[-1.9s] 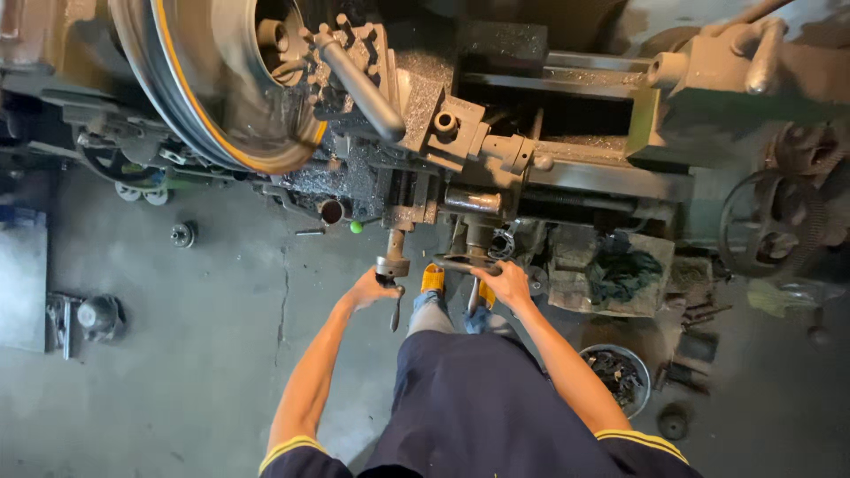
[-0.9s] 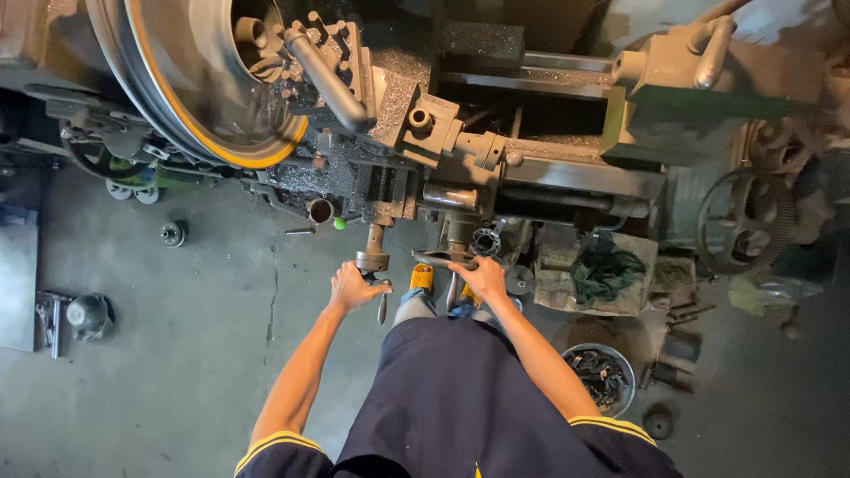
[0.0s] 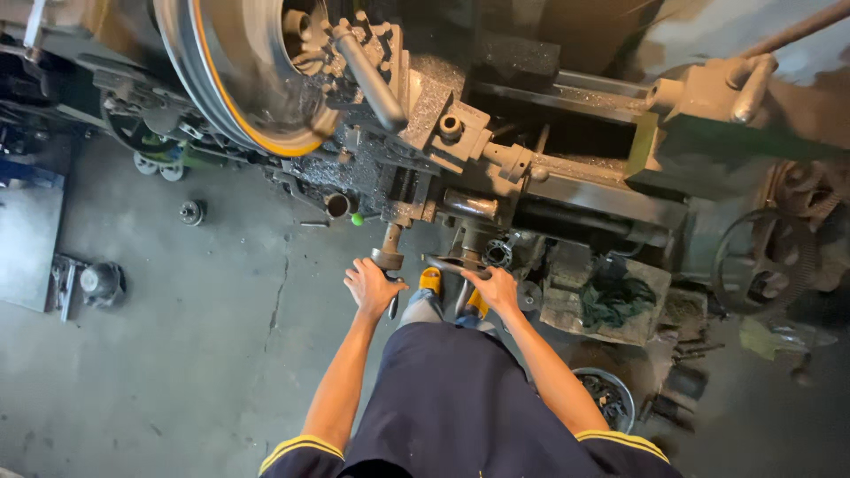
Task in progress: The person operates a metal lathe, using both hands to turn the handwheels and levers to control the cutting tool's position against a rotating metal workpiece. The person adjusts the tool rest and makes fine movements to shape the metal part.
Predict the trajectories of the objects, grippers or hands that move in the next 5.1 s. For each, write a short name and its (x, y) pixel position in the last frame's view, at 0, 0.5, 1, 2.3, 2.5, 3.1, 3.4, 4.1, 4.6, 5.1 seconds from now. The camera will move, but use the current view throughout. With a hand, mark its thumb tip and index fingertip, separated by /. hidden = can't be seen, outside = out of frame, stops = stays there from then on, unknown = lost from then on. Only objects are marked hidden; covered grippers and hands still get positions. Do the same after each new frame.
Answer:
small metal crank handle with dial: (388, 270) (383, 268) (381, 270) (380, 255) (379, 255) (376, 259) (381, 256) (363, 273) stops
large spoked carriage handwheel: (460, 267) (453, 264) (454, 265) (450, 251) (451, 252) (446, 240) (455, 236) (464, 275) (461, 268) (457, 260)
left hand: (405, 289)/(371, 269) (392, 282)/(380, 280) (393, 281)/(381, 279) (410, 273)/(389, 270) (412, 272)/(385, 268) (396, 278)/(374, 272) (398, 284)/(372, 272) (379, 302)/(372, 280) (314, 166)/(318, 170) (296, 129)/(289, 118)
right hand: (461, 270)/(483, 278) (464, 273)/(486, 286) (464, 270)/(483, 284) (465, 273)/(486, 283) (466, 272)/(485, 283) (466, 273)/(488, 285) (478, 269)/(488, 279) (531, 291)/(534, 296) (476, 409)/(475, 412) (400, 437)/(404, 445)

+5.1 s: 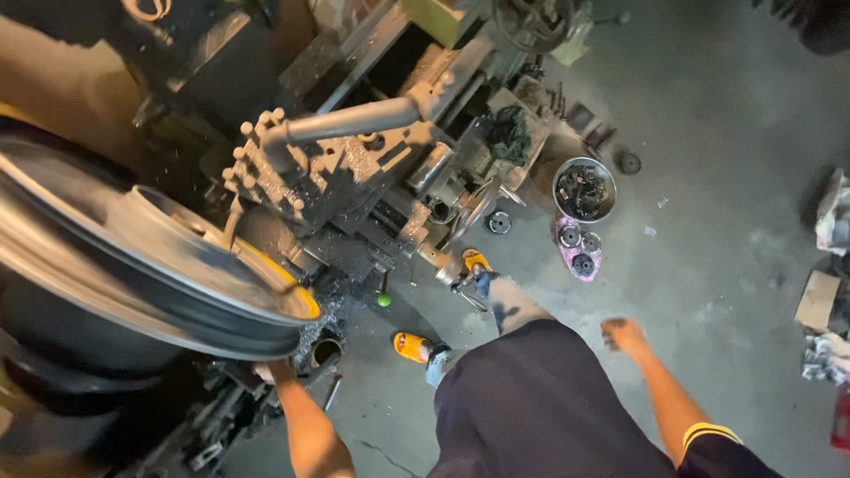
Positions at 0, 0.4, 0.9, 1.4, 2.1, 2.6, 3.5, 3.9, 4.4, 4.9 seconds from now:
metal T-handle socket wrench: hidden hidden (411, 392) (504, 168) (324, 101) (317, 102) (469, 95) (442, 138) hidden hidden
left hand: (246, 337)/(227, 342) (276, 349)/(280, 350) (414, 408)/(415, 400) (485, 158)/(454, 148) (396, 75)/(407, 115) (394, 62)/(403, 111) (416, 61)/(402, 117) (406, 73)/(396, 71) (491, 267)/(445, 296) (469, 277)/(483, 281)
right hand: (602, 324)/(607, 326) (581, 294)/(586, 293) (444, 386)/(412, 370) (515, 160)/(508, 155) (326, 91)/(327, 93) (319, 90)/(325, 91) (483, 113)/(479, 110) (452, 155)/(444, 151) (412, 163)/(413, 160) (514, 177)/(510, 179)

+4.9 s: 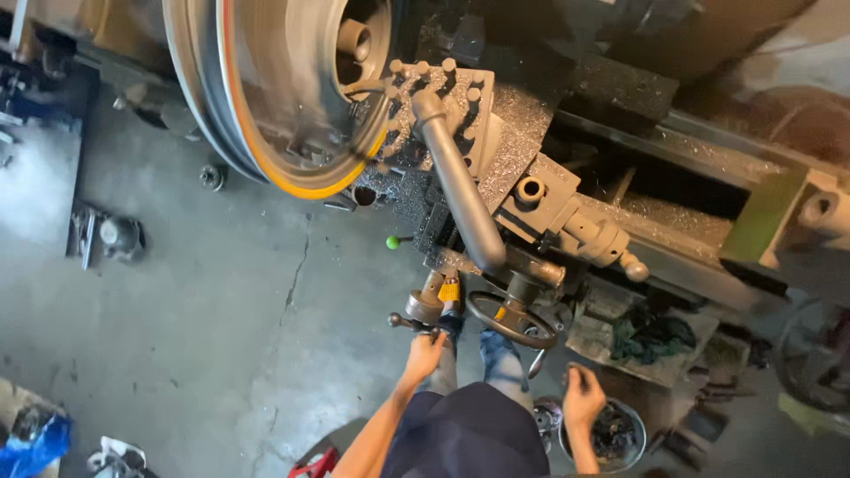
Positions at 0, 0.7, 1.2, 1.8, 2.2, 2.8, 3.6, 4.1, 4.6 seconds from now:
left hand: (444, 333)/(445, 347) (438, 347)/(440, 355) (401, 346)/(400, 347) (428, 322)/(435, 311) (422, 326)/(418, 325) (413, 348)/(415, 326) (412, 335)/(393, 348) (428, 326)/(409, 321) (425, 326)/(412, 323)
right hand: (575, 369)/(571, 364) (561, 323)/(543, 325) (529, 345)/(540, 334) (524, 340)/(538, 337) (522, 342)/(537, 336) (522, 342)/(538, 338) (509, 335)/(531, 338) stops

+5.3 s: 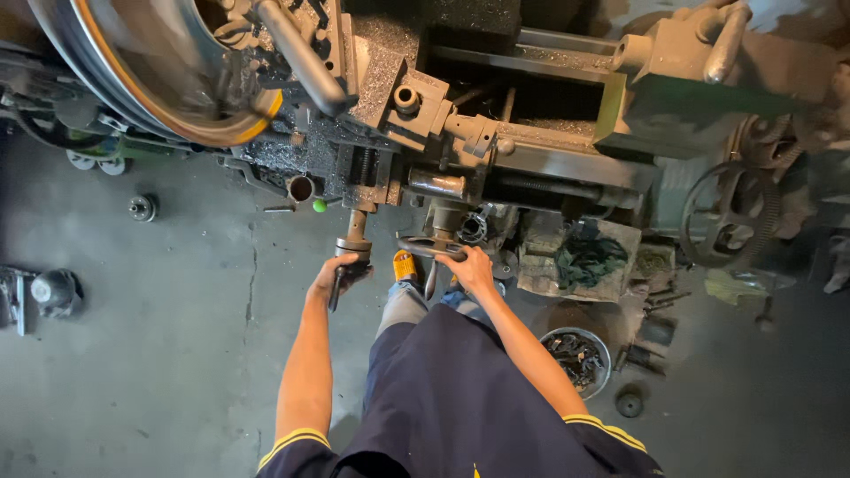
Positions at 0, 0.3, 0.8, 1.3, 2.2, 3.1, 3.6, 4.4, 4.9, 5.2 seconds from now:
left hand: (359, 258)/(364, 252) (363, 259)/(358, 257) (372, 257)/(349, 257) (375, 258)/(337, 252) (353, 273)/(342, 258) (360, 271)/(343, 266) (370, 284)/(326, 268) (355, 298)/(343, 283) (346, 303)/(351, 281) (354, 291)/(359, 303)

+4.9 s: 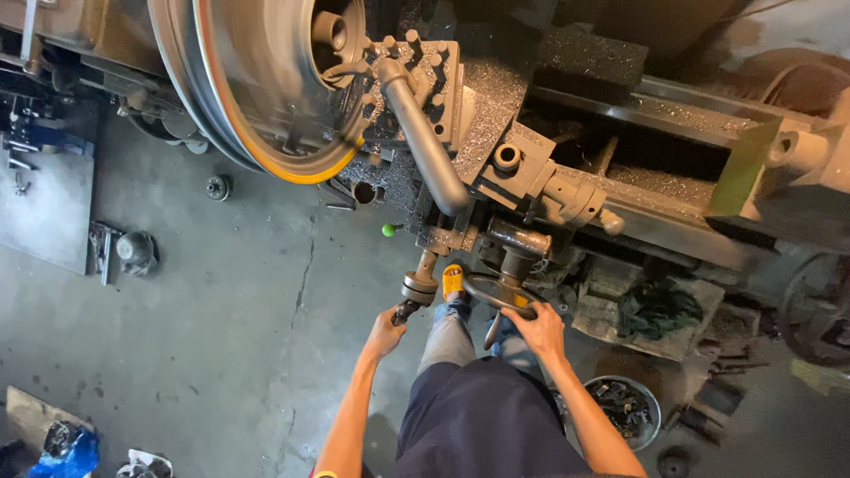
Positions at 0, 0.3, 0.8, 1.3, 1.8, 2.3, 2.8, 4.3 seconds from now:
left hand: (402, 330)/(409, 306) (412, 321)/(415, 333) (406, 305)/(401, 296) (421, 297)/(407, 297) (420, 300)/(406, 301) (423, 295)/(433, 290) (431, 296)/(421, 288) (436, 299)/(401, 288)

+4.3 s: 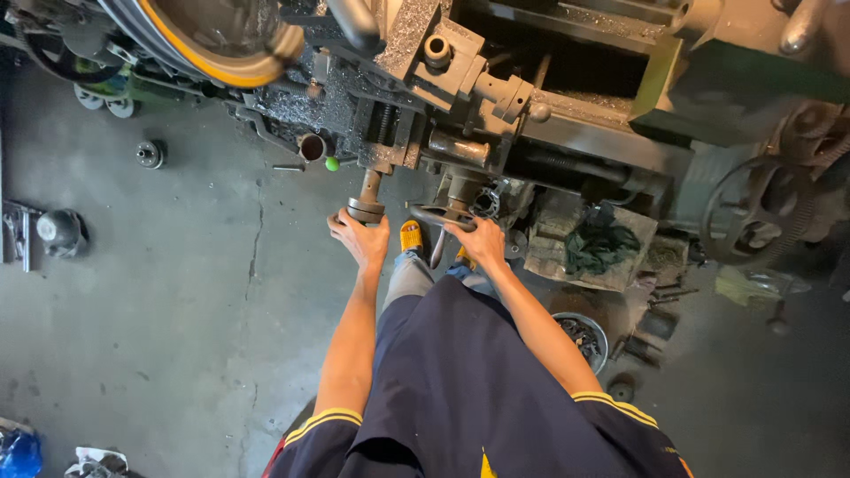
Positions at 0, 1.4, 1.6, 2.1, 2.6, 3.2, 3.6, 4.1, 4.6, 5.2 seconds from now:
small metal crank handle with dial: (364, 219) (362, 218) (363, 225) (369, 243) (361, 230) (359, 236) (367, 239) (362, 230) stops
left hand: (383, 220)/(346, 210) (368, 228)/(356, 229) (375, 247)/(338, 225) (367, 249)/(363, 248) (372, 257)/(349, 221) (369, 251)/(361, 251) (354, 246)/(351, 256) (365, 238)/(356, 234) (372, 235)/(352, 232) (370, 232)/(353, 226)

